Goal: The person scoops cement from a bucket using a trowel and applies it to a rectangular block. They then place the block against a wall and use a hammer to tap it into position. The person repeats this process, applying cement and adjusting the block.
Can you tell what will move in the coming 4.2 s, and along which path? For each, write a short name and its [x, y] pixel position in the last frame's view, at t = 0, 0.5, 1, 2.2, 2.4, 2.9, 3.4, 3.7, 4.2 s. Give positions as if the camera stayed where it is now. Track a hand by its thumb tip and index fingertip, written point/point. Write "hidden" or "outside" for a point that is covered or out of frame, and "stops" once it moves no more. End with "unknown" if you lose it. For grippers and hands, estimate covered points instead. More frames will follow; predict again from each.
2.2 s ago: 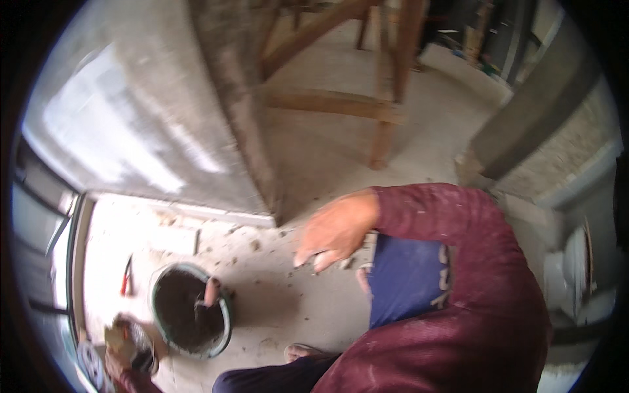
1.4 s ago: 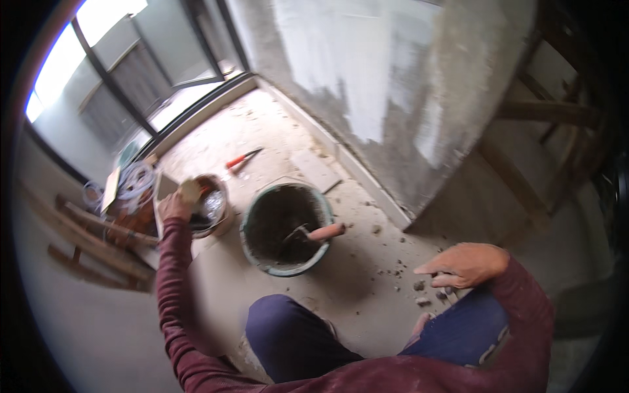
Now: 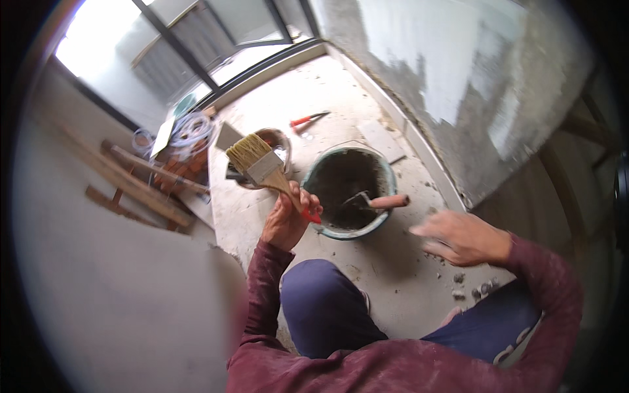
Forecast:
wooden paintbrush with red-tipped handle: [267, 172] [446, 235] [505, 222] [501, 217] [492, 213] [493, 232] [471, 243] [481, 219] [475, 229]
left hand: [286, 196]/[299, 192] [394, 274]/[416, 255] [391, 259]/[412, 236] [399, 239]/[404, 218] [400, 241]/[408, 218] [397, 252]/[410, 224] [406, 264]/[419, 231] stops
right hand: [430, 247]/[422, 230] [453, 261]/[444, 252] [504, 225]/[499, 227] [501, 217]/[494, 225] [488, 216]/[485, 220] [495, 235]/[487, 245] [479, 244]/[472, 252] [486, 220]/[478, 222] [480, 232]/[474, 241]

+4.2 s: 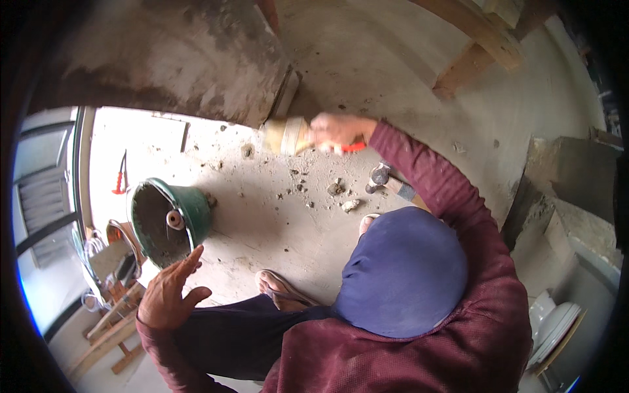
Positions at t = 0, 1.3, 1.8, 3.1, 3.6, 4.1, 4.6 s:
wooden paintbrush with red-tipped handle: [297, 136] [328, 59] [331, 41] [286, 122] [283, 151] [110, 244] [128, 246]
left hand: [211, 296]/[199, 247] [213, 248]/[209, 244] [200, 267]/[200, 250] [214, 340]/[203, 305] [214, 327]/[196, 293] [236, 361]/[217, 334] [228, 361]/[196, 331]
right hand: [304, 137]/[311, 146] [340, 68]/[339, 74] [336, 50]/[341, 51] [297, 140]/[294, 129] [301, 167]/[298, 165] [121, 254]/[114, 235] [122, 242]/[125, 236]

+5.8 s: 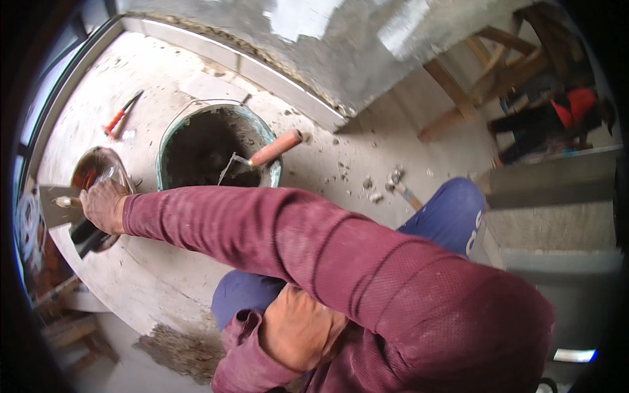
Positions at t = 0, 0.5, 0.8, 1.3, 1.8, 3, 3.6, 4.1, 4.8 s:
wooden paintbrush with red-tipped handle: [71, 202] [133, 164] [341, 131] [342, 140] [378, 137] [46, 195] [91, 189] [142, 175] [370, 121]
left hand: [335, 334]/[347, 289] [362, 321]/[368, 270] [384, 310]/[390, 269] [391, 294]/[398, 260] [388, 296]/[389, 268] [319, 313]/[328, 284] [343, 315]/[352, 286] [357, 328]/[363, 284] [265, 265]/[233, 233]
right hand: [96, 211]/[96, 200] [209, 178]/[182, 160] [358, 153]/[355, 137] [347, 161]/[349, 150] [385, 162]/[382, 153] [73, 197]/[70, 188] [110, 186]/[111, 180] [202, 159]/[178, 145] [369, 133]/[369, 127]

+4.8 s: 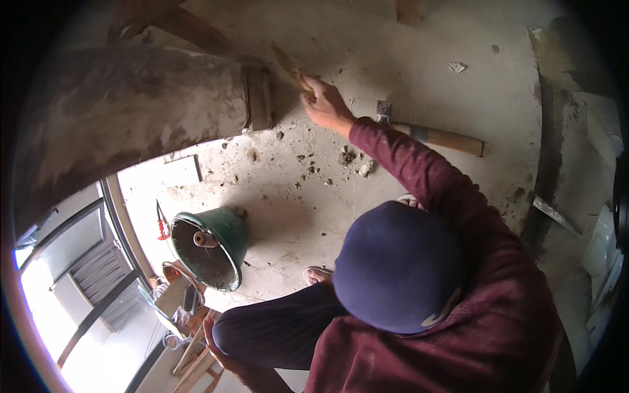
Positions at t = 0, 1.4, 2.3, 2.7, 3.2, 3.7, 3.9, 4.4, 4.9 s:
wooden paintbrush with red-tipped handle: [296, 75] [273, 129] [271, 62] [265, 84] [298, 148] [317, 53] [300, 105] [277, 87] [295, 26]
left hand: [204, 349]/[207, 320] [196, 331]/[204, 305] [197, 328]/[210, 301] [188, 319]/[200, 293] [186, 319]/[199, 297] [207, 335]/[205, 316] [208, 349]/[210, 324] [216, 363]/[215, 337] [213, 359]/[212, 334]
right hand: [304, 93]/[306, 79] [301, 143]/[289, 141] [283, 78]/[282, 81] [278, 100]/[279, 107] [319, 149]/[316, 150] [334, 73]/[328, 55] [332, 104]/[319, 90] [302, 80]/[295, 71] [318, 29]/[316, 17]

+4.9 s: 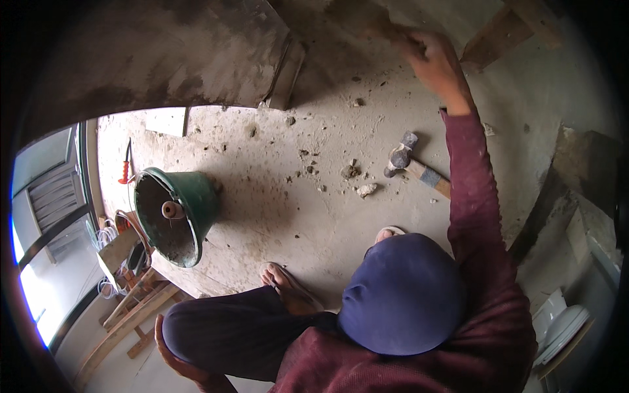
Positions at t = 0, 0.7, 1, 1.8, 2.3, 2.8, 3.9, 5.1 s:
wooden paintbrush with red-tipped handle: [371, 22] [304, 173] [164, 213] [134, 230] [117, 247] [113, 261] [351, 71] [337, 60]
left hand: [159, 346]/[159, 316] [172, 367]/[166, 335] [224, 360]/[179, 355] [201, 354]/[181, 340] [203, 356]/[184, 347] [202, 358]/[185, 345] [157, 337]/[170, 297] [147, 334]/[163, 292]
right hand: [394, 39]/[395, 25] [336, 169]/[333, 166] [194, 237]/[178, 208] [133, 227]/[136, 221] [120, 240]/[118, 238] [130, 257]/[126, 250] [356, 97]/[359, 84] [333, 79]/[329, 75]

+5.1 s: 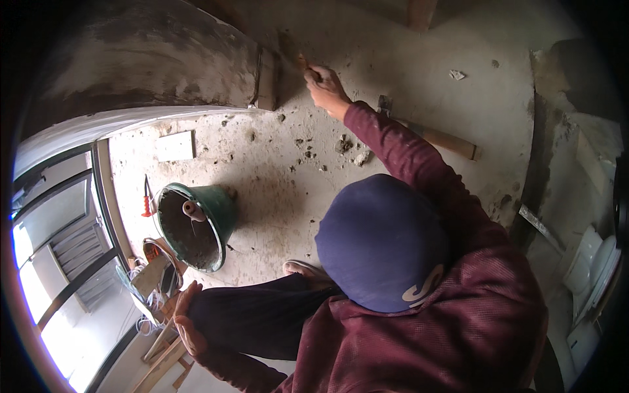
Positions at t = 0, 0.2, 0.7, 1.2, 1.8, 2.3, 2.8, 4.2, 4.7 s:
wooden paintbrush with red-tipped handle: [301, 61] [285, 97] [301, 71] [305, 176] [273, 133] [323, 110] [145, 274] hidden hidden
hammer with wooden handle: [426, 133] [426, 133] [426, 133] [426, 133] [426, 133] [426, 133] [426, 133] [422, 134] [362, 108]
left hand: [175, 324]/[192, 290] [175, 328]/[192, 293] [173, 326]/[185, 295] [206, 346]/[188, 315] [216, 362]/[204, 342] [216, 363]/[205, 343] [226, 354]/[207, 343] [274, 121]/[229, 127] [272, 108]/[223, 113]
right hand: [302, 76]/[300, 75] [292, 109]/[294, 104] [305, 89]/[305, 84] [331, 181]/[324, 168] [296, 136]/[288, 122] [339, 122]/[334, 104] [148, 269]/[146, 259] [413, 136]/[411, 123] [388, 96]/[379, 84]

